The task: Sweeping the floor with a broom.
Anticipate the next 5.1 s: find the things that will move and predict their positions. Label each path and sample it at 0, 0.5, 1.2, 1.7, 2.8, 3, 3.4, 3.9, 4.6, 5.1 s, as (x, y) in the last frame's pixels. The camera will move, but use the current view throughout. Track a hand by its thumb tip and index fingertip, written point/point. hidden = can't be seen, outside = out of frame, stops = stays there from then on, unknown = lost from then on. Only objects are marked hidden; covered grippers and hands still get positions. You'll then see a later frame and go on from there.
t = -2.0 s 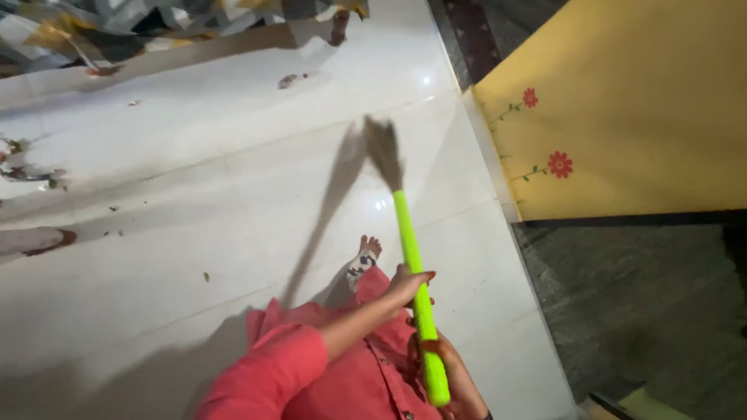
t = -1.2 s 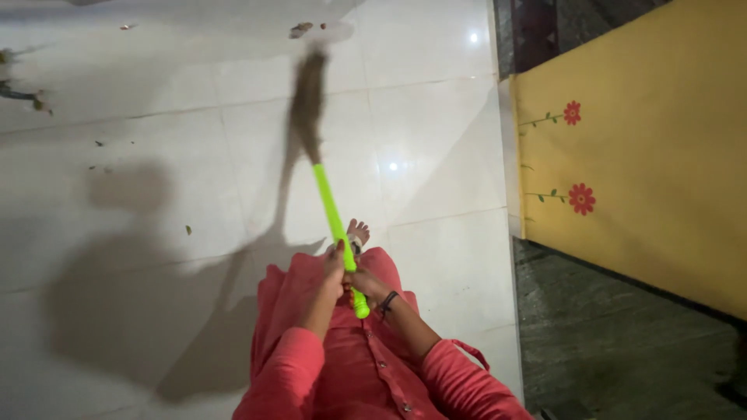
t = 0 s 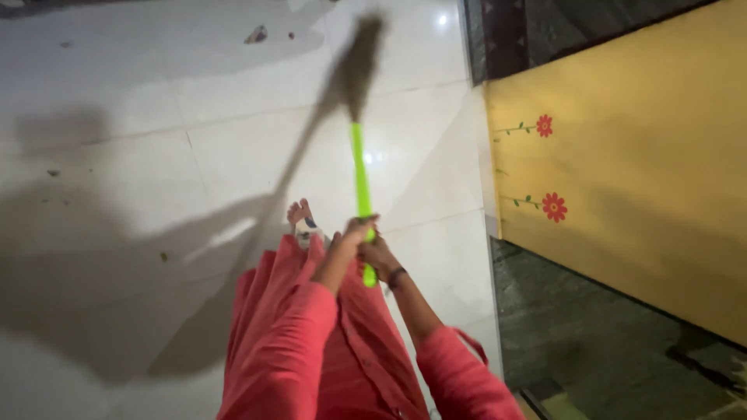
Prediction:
grass broom with lime green handle: (358, 149) (201, 165) (438, 156) (393, 99) (392, 66) (387, 96) (366, 143) (276, 121) (228, 57) (248, 42)
left hand: (378, 216)/(375, 225) (301, 207)/(293, 202) (446, 224)/(432, 225) (438, 167)/(426, 174) (429, 126)/(428, 134) (425, 151)/(422, 158) (415, 193)/(414, 201) (370, 192)/(341, 188) (291, 100)/(280, 106) (317, 112)/(288, 114)
right hand: (358, 247)/(360, 241) (320, 253)/(317, 233) (427, 228)/(420, 233) (450, 190)/(442, 192) (427, 155)/(433, 139) (424, 187)/(421, 177) (412, 230)/(404, 224) (370, 222)/(359, 212) (259, 119)/(261, 115) (325, 149)/(326, 149)

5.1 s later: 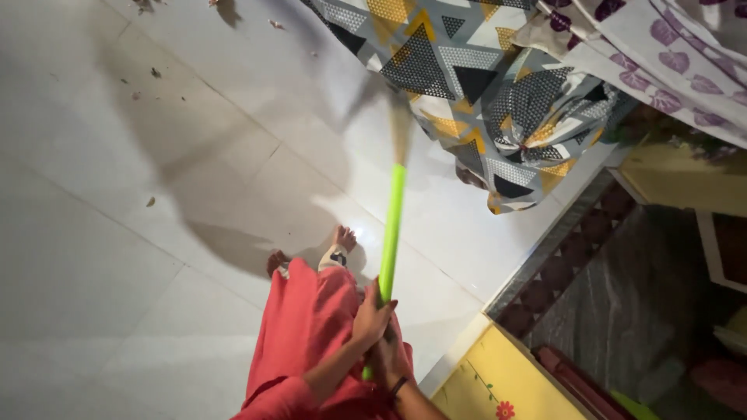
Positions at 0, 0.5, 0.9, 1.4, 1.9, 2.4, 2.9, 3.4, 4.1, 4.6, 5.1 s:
grass broom with lime green handle: (396, 198) (429, 177) (437, 151) (398, 110) (303, 18) (359, 123) (401, 226) (214, 124) (271, 187) (156, 95) (325, 224)
left hand: (391, 295)/(371, 268) (373, 203)/(361, 190) (347, 236)/(326, 220) (342, 237)/(329, 220) (336, 216)/(322, 202) (334, 258)/(324, 245) (402, 297)/(392, 285) (267, 191)/(247, 180) (289, 247)/(281, 227) (228, 190)/(189, 170) (354, 259)/(342, 226)
right hand: (368, 320)/(367, 312) (382, 212)/(371, 211) (412, 155)/(412, 156) (376, 122)/(381, 122) (326, 75)/(330, 64) (369, 239)/(376, 240) (373, 306)/(364, 310) (255, 230)/(252, 237) (260, 285)/(254, 295) (228, 237)/(222, 254) (290, 281)/(282, 292)

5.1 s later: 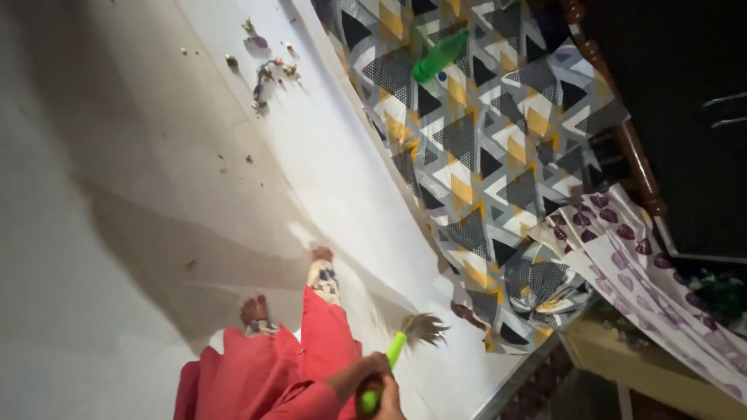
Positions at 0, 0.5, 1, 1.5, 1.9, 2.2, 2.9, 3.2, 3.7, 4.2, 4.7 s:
grass broom with lime green handle: (397, 345) (365, 210) (340, 134) (348, 183) (301, 134) (268, 187) (358, 418) (349, 392) (302, 193) (325, 288) (356, 189)
left hand: (403, 380)/(389, 345) (374, 268)/(363, 245) (391, 207)/(354, 194) (375, 241)/(365, 239) (368, 218)/(355, 220) (356, 242)/(342, 247) (390, 368)/(389, 362) (375, 327)/(374, 339) (372, 197)/(344, 208) (403, 254)/(380, 270) (419, 177)/(398, 196)
right hand: (381, 393)/(375, 402) (356, 277)/(354, 287) (389, 239)/(394, 249) (361, 256)/(364, 266) (373, 249)/(370, 255) (365, 279)/(366, 279) (409, 366)/(414, 366) (410, 339)/(418, 337) (382, 213)/(389, 221) (425, 264)/(436, 265) (441, 193)/(448, 196)

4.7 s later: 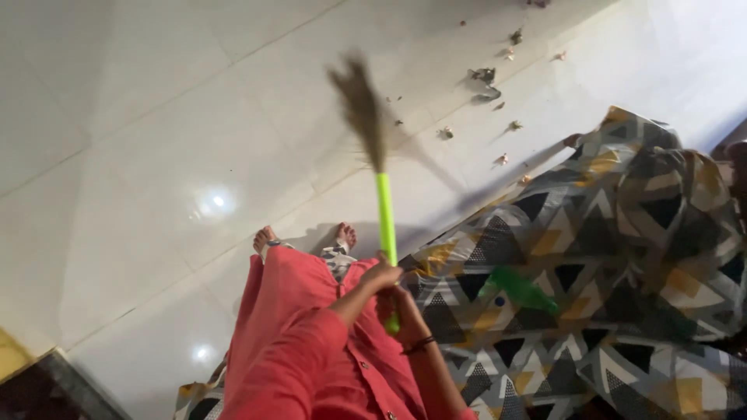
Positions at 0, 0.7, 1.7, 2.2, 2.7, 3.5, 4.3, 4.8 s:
grass broom with lime green handle: (384, 198) (266, 236) (343, 222) (436, 255) (524, 240) (322, 208) (326, 120) (307, 33)
left hand: (398, 269)/(376, 251) (333, 278)/(315, 280) (388, 300)/(378, 302) (456, 326)/(454, 331) (468, 303)/(469, 305) (384, 264)/(388, 270) (350, 201)/(330, 188) (315, 159)/(308, 132)
right hand: (386, 285)/(383, 292) (356, 328)/(342, 326) (387, 343)/(381, 347) (452, 358)/(451, 364) (506, 362)/(498, 345) (402, 336)/(396, 313) (321, 198)/(321, 201) (292, 158)/(278, 166)

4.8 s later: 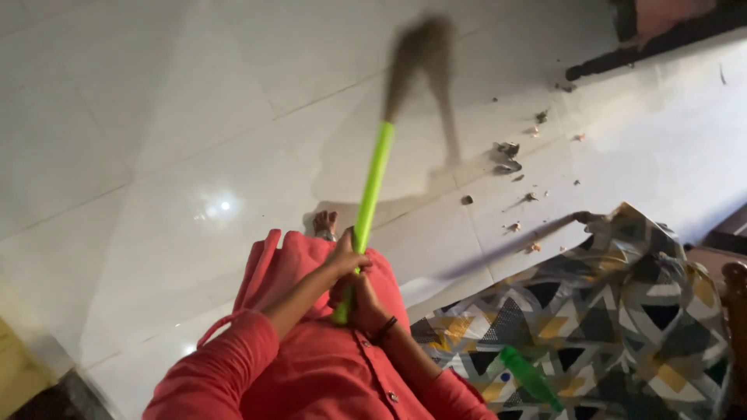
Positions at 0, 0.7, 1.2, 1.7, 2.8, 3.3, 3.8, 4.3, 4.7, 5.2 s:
grass broom with lime green handle: (378, 157) (245, 183) (405, 149) (399, 127) (487, 111) (461, 3) outside outside outside outside
left hand: (369, 265)/(363, 235) (297, 203)/(271, 214) (399, 206)/(381, 180) (369, 215)/(362, 177) (463, 167)/(448, 147) (448, 106)/(412, 78) (378, 83)/(350, 73) (453, 54)/(457, 37) (399, 29)/(398, 11) outside/(331, 11)
right hand: (354, 272)/(343, 280) (305, 237)/(312, 240) (378, 214)/(374, 220) (354, 223)/(346, 234) (447, 164)/(445, 169) (434, 106)/(436, 115) (400, 45)/(393, 47) (454, 9)/(447, 8) outside outside

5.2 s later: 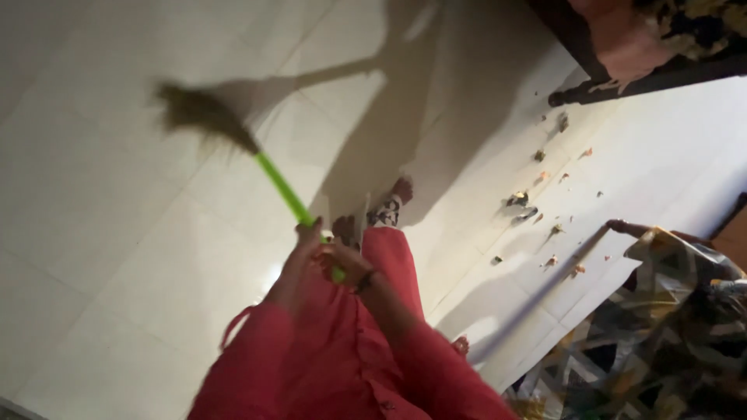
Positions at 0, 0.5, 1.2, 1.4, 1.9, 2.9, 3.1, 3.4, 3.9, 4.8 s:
grass broom with lime green handle: (275, 177) (460, 186) (261, 170) (243, 214) (331, 90) (488, 63) outside outside outside (551, 179)
left hand: (323, 216)/(313, 228) (438, 235)/(427, 229) (321, 225)/(317, 227) (292, 228)/(298, 233) (370, 135)/(348, 136) (430, 111)/(425, 99) (373, 67)/(366, 52) (315, 8)/(323, 24) (385, 36)/(364, 25) (491, 202)/(502, 202)
right hand: (317, 248)/(315, 254) (409, 236)/(396, 234) (329, 257)/(325, 265) (315, 266)/(312, 265) (378, 161)/(371, 168) (398, 109)/(384, 101) (348, 59)/(335, 66) (321, 11)/(319, 19) (394, 28)/(386, 30) (527, 213)/(514, 210)

